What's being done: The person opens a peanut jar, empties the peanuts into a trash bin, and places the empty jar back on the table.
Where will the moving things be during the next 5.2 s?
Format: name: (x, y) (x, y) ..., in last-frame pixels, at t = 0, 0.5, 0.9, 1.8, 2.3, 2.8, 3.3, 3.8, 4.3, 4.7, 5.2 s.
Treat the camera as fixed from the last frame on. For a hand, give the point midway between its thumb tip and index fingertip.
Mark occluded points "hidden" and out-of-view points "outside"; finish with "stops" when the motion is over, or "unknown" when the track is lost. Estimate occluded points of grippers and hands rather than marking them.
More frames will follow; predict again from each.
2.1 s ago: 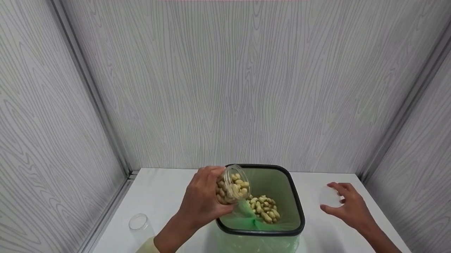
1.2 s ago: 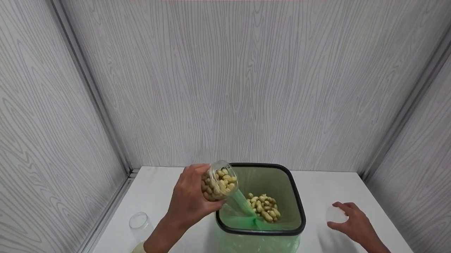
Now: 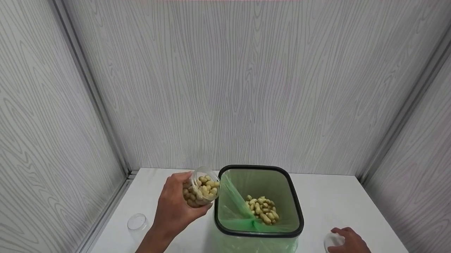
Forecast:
clear plastic peanut jar: (200, 188) (196, 189) (196, 190) (194, 189) (196, 191) (198, 192) (200, 195) (203, 197) (204, 197) (206, 192) (211, 186)
bunch of peanuts in shells: (201, 190) (197, 191) (196, 192) (194, 192) (196, 193) (199, 195) (201, 198) (204, 200) (205, 200) (209, 195) (213, 188)
left hand: (198, 186) (194, 187) (193, 187) (192, 188) (193, 189) (195, 190) (198, 193) (199, 195) (200, 195) (203, 190) (207, 184)

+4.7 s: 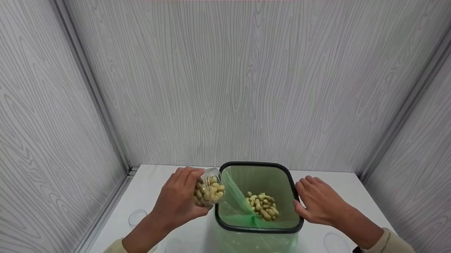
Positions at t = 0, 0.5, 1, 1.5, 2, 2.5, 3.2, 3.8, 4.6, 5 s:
clear plastic peanut jar: (207, 188) (212, 182) (221, 177) (226, 175) (226, 175) (227, 175) (230, 175) (231, 174) (233, 174) (236, 175)
bunch of peanuts in shells: (209, 191) (214, 184) (224, 180) (230, 178) (229, 180) (232, 181) (249, 201) (250, 203) stops
left hand: (204, 187) (208, 180) (219, 174) (224, 171) (224, 170) (225, 168) (226, 168) (229, 167) (231, 168) (233, 168)

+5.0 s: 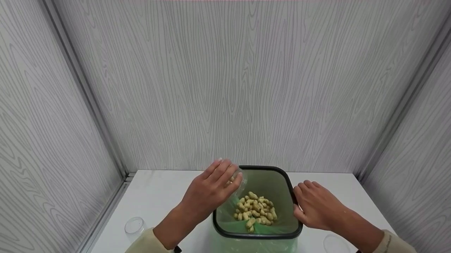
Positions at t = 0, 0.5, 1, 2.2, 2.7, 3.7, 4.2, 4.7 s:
clear plastic peanut jar: (233, 180) (234, 181) (234, 179) (233, 186) (227, 183) (207, 177) (196, 180) (193, 187)
left hand: (231, 174) (231, 174) (229, 169) (228, 176) (223, 173) (201, 174) (192, 177) (190, 184)

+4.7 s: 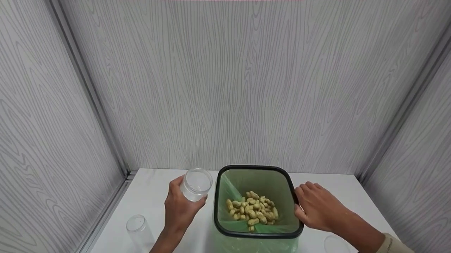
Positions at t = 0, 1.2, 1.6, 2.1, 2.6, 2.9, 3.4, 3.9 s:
clear plastic peanut jar: (195, 186) (197, 211) (199, 218) (197, 219) (195, 220) stops
left hand: (192, 183) (194, 207) (195, 215) (194, 217) (193, 218) stops

